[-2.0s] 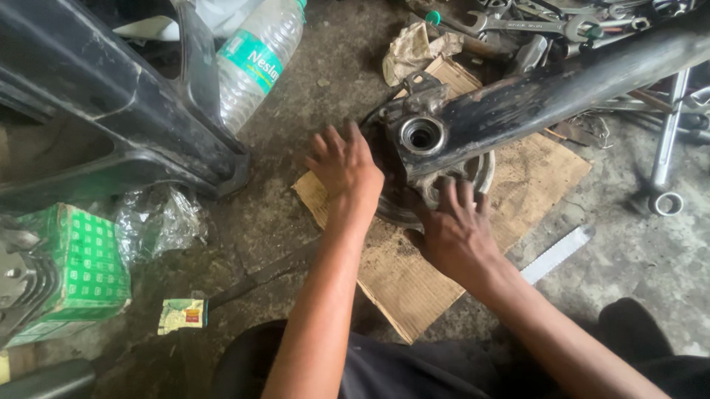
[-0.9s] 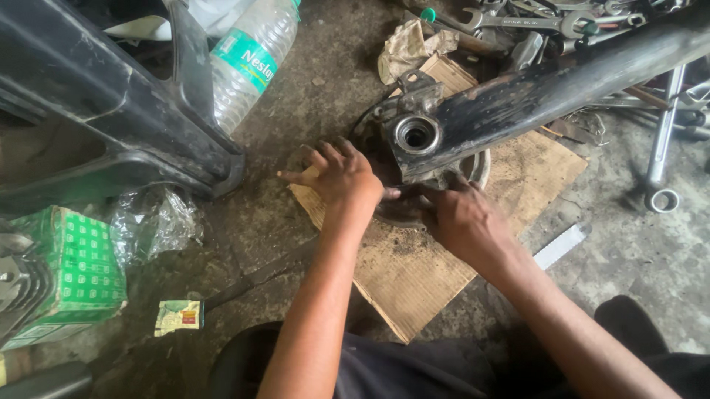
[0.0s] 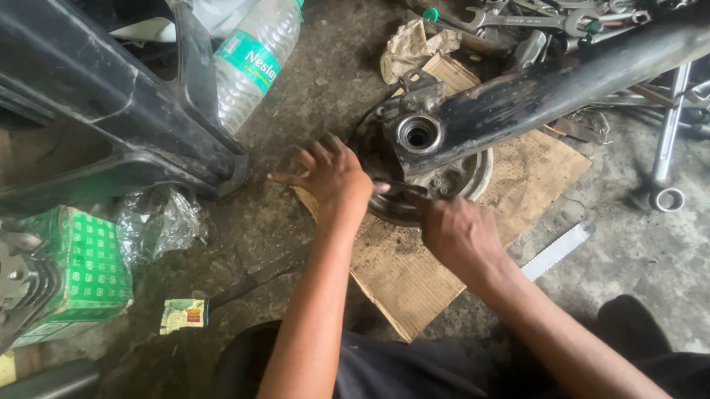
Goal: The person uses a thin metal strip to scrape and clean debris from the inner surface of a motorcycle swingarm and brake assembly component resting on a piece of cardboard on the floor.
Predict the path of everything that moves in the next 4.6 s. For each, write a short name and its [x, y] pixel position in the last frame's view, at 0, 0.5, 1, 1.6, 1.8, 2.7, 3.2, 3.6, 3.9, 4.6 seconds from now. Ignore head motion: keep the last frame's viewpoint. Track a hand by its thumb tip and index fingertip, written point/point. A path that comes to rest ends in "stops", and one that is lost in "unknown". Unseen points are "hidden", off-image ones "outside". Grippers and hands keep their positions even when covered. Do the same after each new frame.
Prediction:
thin metal strip: [555, 254] [555, 254] [555, 254] [532, 265] [533, 258] [458, 212] [456, 203] [423, 198] [413, 203] [417, 203]
folded black sandpaper piece: [405, 194] [424, 196] [472, 326] [471, 301] stops
left hand: [391, 193]/[326, 133] [399, 194]/[351, 133] [414, 192]/[354, 135] [406, 194]/[354, 131] [407, 194]/[354, 130] [371, 168]/[361, 162] [385, 186]/[363, 171] [389, 191]/[361, 169] [398, 195]/[364, 179] [387, 190]/[369, 168]
right hand: [432, 208]/[429, 211] [454, 188]/[454, 191] [474, 293]/[465, 290] [510, 241]/[527, 212] [537, 237]/[551, 217] [440, 203]/[436, 196] [454, 209]/[450, 195] [448, 220]/[436, 198] [433, 221]/[424, 207] [434, 221]/[425, 207]

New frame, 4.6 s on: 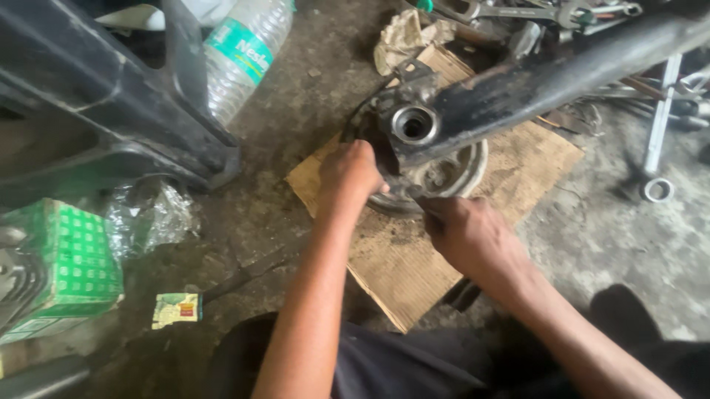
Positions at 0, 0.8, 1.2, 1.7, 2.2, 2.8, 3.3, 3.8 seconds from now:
thin metal strip: [416, 195] [409, 200] [418, 200] [420, 195] [419, 193] [428, 210] [454, 193] [453, 196]
left hand: [383, 186]/[364, 164] [384, 190]/[367, 172] [376, 181]/[367, 170] [369, 176]/[365, 170] [378, 185]/[368, 171] [378, 186]/[368, 171] [382, 191]/[366, 170] [382, 192]/[366, 171]
right hand: [430, 216]/[421, 202] [422, 222]/[415, 205] [426, 217]/[418, 198] [431, 212]/[423, 194] [426, 217]/[418, 192] [420, 214]/[411, 199] [442, 197]/[435, 173] [443, 196]/[433, 184]

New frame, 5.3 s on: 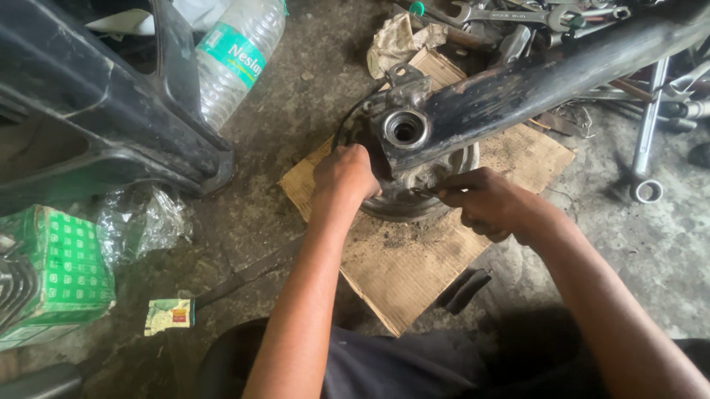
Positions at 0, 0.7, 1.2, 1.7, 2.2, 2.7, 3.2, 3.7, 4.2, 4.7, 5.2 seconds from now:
thin metal strip: [435, 193] [453, 192] [443, 182] [442, 197] [431, 204] [409, 199] [440, 205] [414, 197] [427, 196] [428, 205] [435, 206]
left hand: [376, 192]/[360, 171] [376, 193]/[361, 170] [367, 183]/[361, 172] [363, 180]/[346, 166] [351, 175]/[344, 169] [355, 181]/[346, 167] [355, 180]/[345, 168] [355, 181]/[345, 168] [353, 183]/[345, 170] [354, 175]/[347, 165] [354, 174]/[348, 167]
right hand: [442, 195]/[432, 191] [445, 197]/[430, 189] [475, 178]/[440, 177] [442, 201]/[431, 195] [426, 210]/[415, 199] [425, 209]/[416, 201] [448, 212]/[439, 204] [438, 206]/[431, 199] [443, 207]/[434, 199] [440, 214]/[432, 206] [431, 210]/[422, 198]

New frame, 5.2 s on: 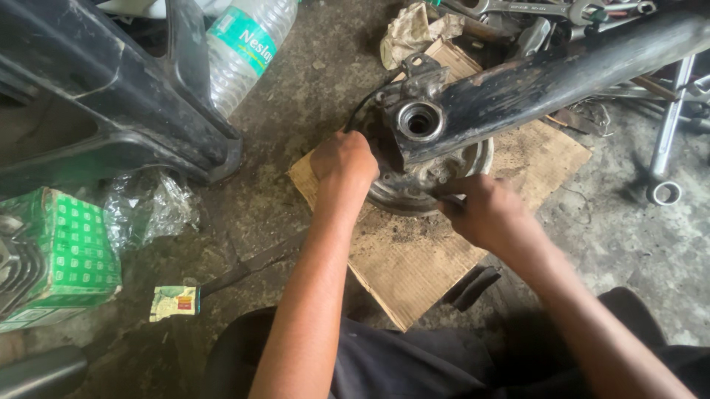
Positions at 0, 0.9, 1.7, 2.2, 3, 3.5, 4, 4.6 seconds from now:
thin metal strip: [446, 198] [442, 195] [449, 195] [454, 189] [434, 191] [415, 196] stops
left hand: [363, 165]/[357, 158] [360, 169]/[355, 161] [360, 171]/[356, 162] [362, 169]/[356, 160] [365, 172]/[355, 160] [351, 156]/[350, 153] [344, 153]/[344, 153] [347, 147]/[347, 150]
right hand: [442, 203]/[432, 191] [448, 204]/[440, 194] [443, 193]/[431, 184] [479, 187]/[457, 183] [465, 187]/[434, 186] [449, 194]/[423, 184] [457, 191]/[438, 173] [440, 201]/[426, 195]

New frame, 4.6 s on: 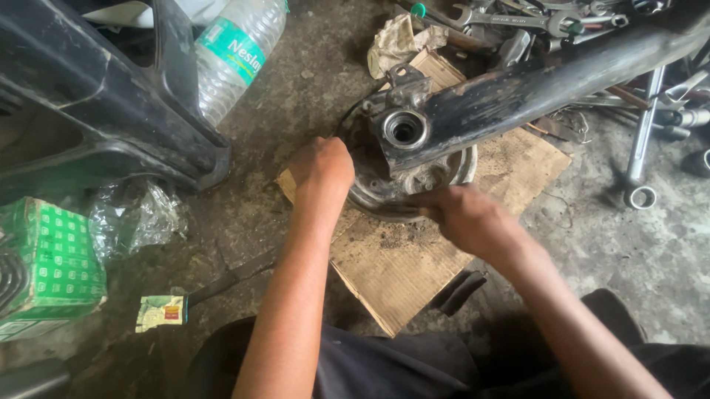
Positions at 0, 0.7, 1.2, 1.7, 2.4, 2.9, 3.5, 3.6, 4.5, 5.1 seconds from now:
thin metal strip: [404, 204] [432, 211] [435, 204] [433, 210] [391, 195] [397, 199] [398, 199] [393, 196] [378, 194] [390, 197]
right hand: [424, 208]/[411, 202] [426, 227]/[418, 210] [422, 211]/[410, 200] [429, 222]/[407, 203] [426, 204]/[406, 193] [424, 203]/[398, 190] [417, 210]/[403, 200] [411, 210]/[396, 196] [384, 199]/[375, 182] [395, 201]/[382, 189]

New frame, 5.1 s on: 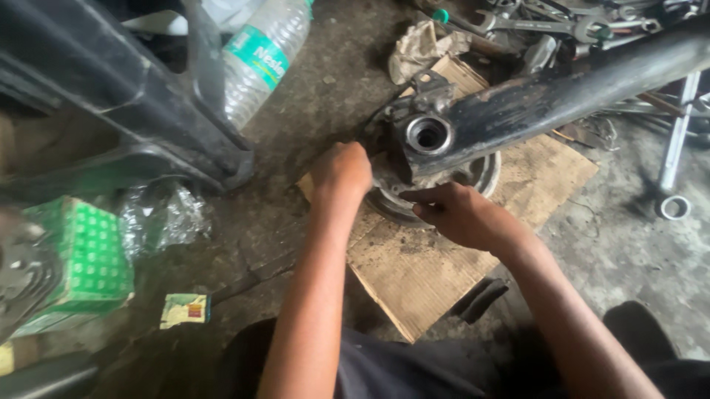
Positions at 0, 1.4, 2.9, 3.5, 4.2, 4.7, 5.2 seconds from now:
thin metal strip: [408, 202] [423, 190] [419, 203] [415, 202] [414, 208] [411, 201] [390, 202]
right hand: [414, 206]/[400, 194] [431, 195]/[429, 195] [432, 221]/[420, 212] [424, 215]/[414, 192] [414, 209]/[407, 197] [407, 206]/[400, 191] [400, 209]/[397, 192]

